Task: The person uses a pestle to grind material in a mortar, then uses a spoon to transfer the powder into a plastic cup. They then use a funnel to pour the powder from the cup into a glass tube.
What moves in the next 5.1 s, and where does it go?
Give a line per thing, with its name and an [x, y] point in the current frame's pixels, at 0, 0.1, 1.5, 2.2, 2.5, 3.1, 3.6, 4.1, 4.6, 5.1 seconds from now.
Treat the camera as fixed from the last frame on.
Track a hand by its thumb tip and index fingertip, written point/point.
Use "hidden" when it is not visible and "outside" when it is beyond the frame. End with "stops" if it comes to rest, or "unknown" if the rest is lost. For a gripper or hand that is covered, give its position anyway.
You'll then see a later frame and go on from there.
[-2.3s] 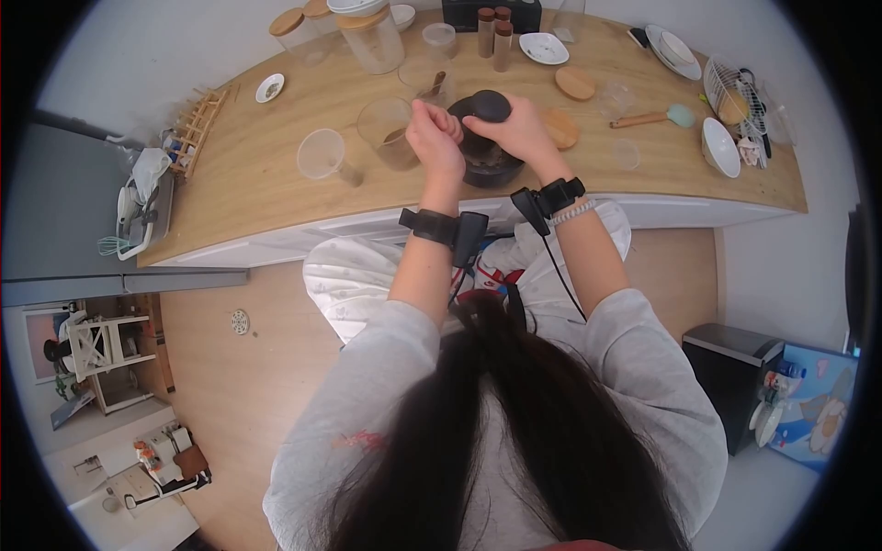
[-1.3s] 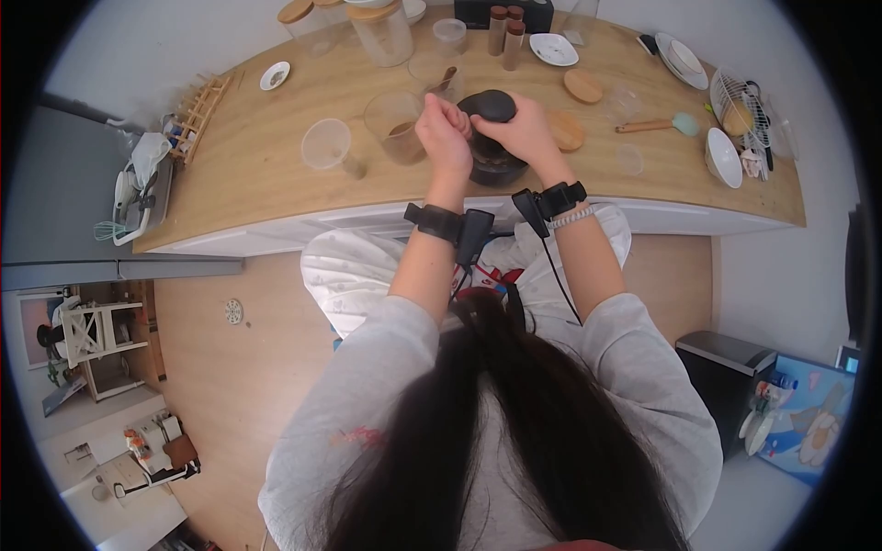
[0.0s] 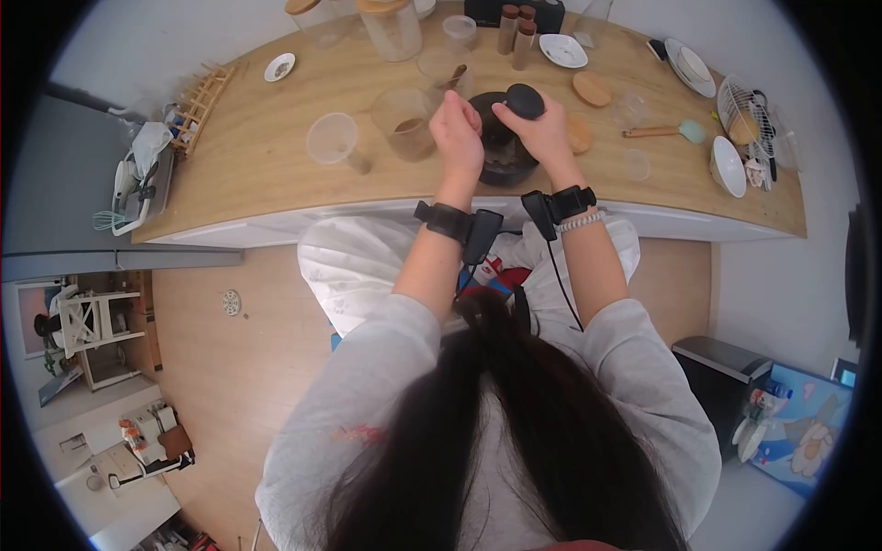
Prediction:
left hand: [445, 93]/[467, 119] [445, 92]/[467, 119] [457, 94]/[475, 121] [456, 94]/[473, 122] [458, 95]/[475, 122] [465, 96]/[479, 124] [462, 95]/[478, 123] [455, 94]/[473, 121] stops

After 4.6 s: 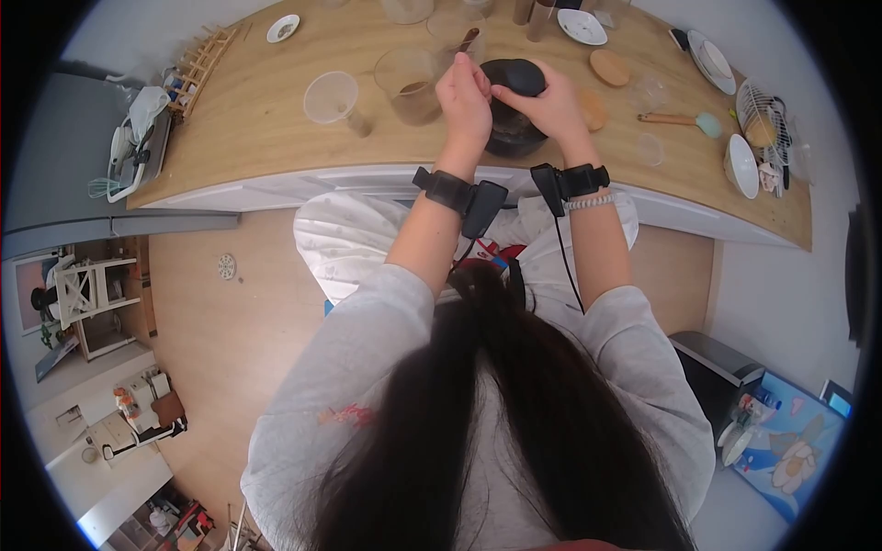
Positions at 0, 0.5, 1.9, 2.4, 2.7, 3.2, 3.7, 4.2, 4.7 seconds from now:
black stone pestle: [522, 81] [530, 77] [533, 74] [539, 71] [541, 74] [530, 77] [527, 78] [541, 75] [551, 74]
right hand: [499, 89]/[514, 72] [502, 83]/[518, 69] [504, 80]/[522, 66] [509, 74]/[526, 65] [510, 73]/[529, 65] [506, 76]/[522, 68] [501, 83]/[517, 72] [512, 74]/[532, 65] [523, 69]/[541, 64]

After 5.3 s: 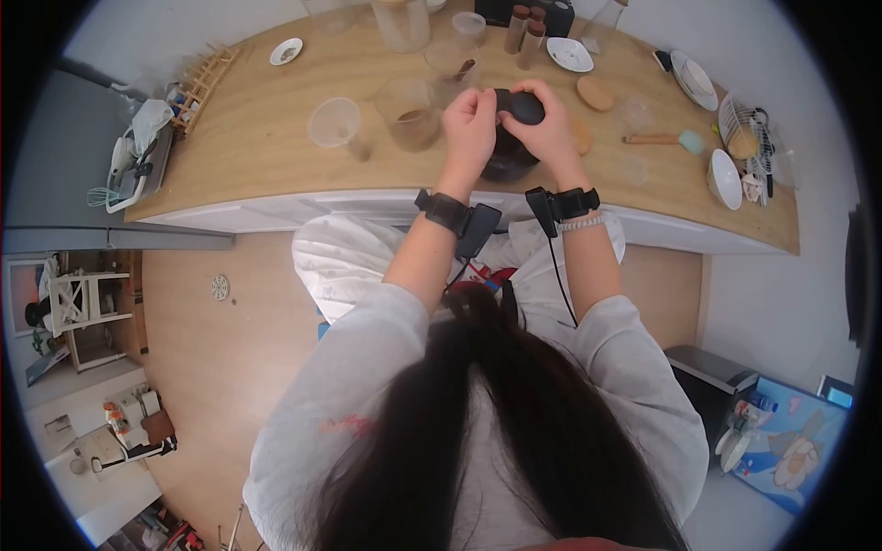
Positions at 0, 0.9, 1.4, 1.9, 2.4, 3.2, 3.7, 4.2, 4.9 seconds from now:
black stone pestle: [524, 109] [548, 136] [548, 137] [561, 158] [598, 72] [580, 62] stops
right hand: [505, 112]/[518, 93] [534, 127]/[553, 119] [567, 148]/[574, 151] [587, 162]/[573, 172] [611, 89]/[598, 95] [595, 63]/[590, 72] [593, 61]/[587, 70] [587, 68]/[584, 75] [584, 71]/[592, 76]

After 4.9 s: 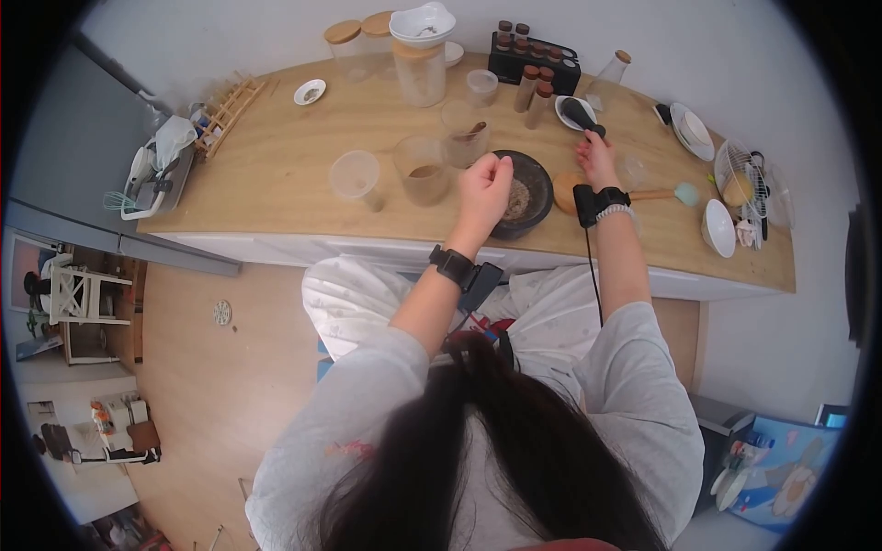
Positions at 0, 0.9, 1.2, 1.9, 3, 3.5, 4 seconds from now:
translucent plastic funnel with glass tube: [357, 178] [357, 178] [357, 178] [361, 175] [398, 193] [407, 204] [406, 201]
left hand: [508, 159]/[500, 180] [468, 160]/[465, 173] [344, 201]/[326, 197] [343, 171]/[352, 159] [375, 195]/[400, 179] [390, 207]/[406, 188] [387, 205]/[406, 185]
right hand: [587, 131]/[594, 135] [566, 172]/[566, 178] [567, 171]/[566, 177] [566, 172]/[566, 178] [570, 165]/[569, 169] [481, 125]/[490, 115] [484, 116]/[482, 117]

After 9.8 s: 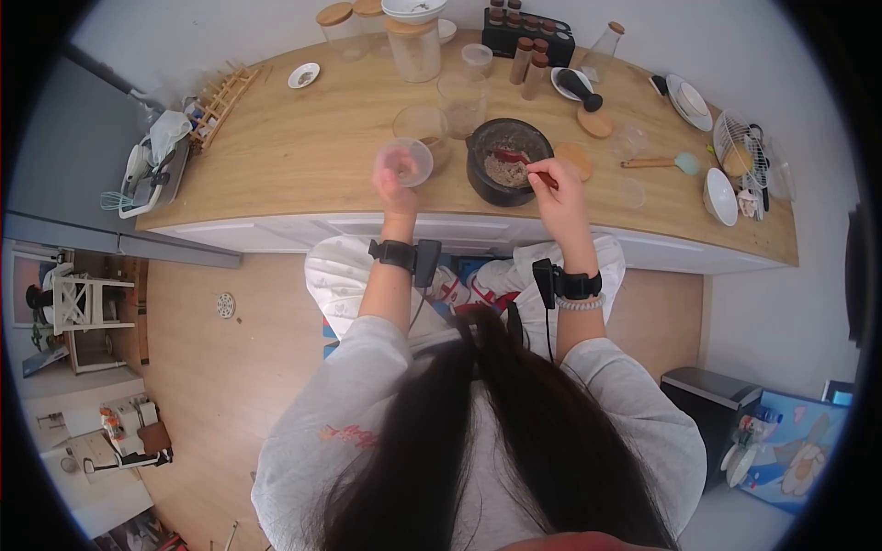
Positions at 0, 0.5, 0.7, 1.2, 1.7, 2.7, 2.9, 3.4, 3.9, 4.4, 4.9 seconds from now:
dark red wooden spoon: [525, 163] [525, 163] [521, 167] [532, 162] [529, 165] [532, 152] [525, 156] [527, 154] [540, 140] [522, 132] [512, 143]
right hand: [535, 175]/[537, 170] [531, 180]/[533, 173] [529, 185]/[530, 177] [539, 173]/[539, 166] [539, 178]/[539, 172] [537, 141]/[536, 153] [530, 146]/[531, 157] [530, 147]/[533, 157] [538, 129]/[543, 137] [510, 117]/[520, 126] [500, 128]/[514, 135]

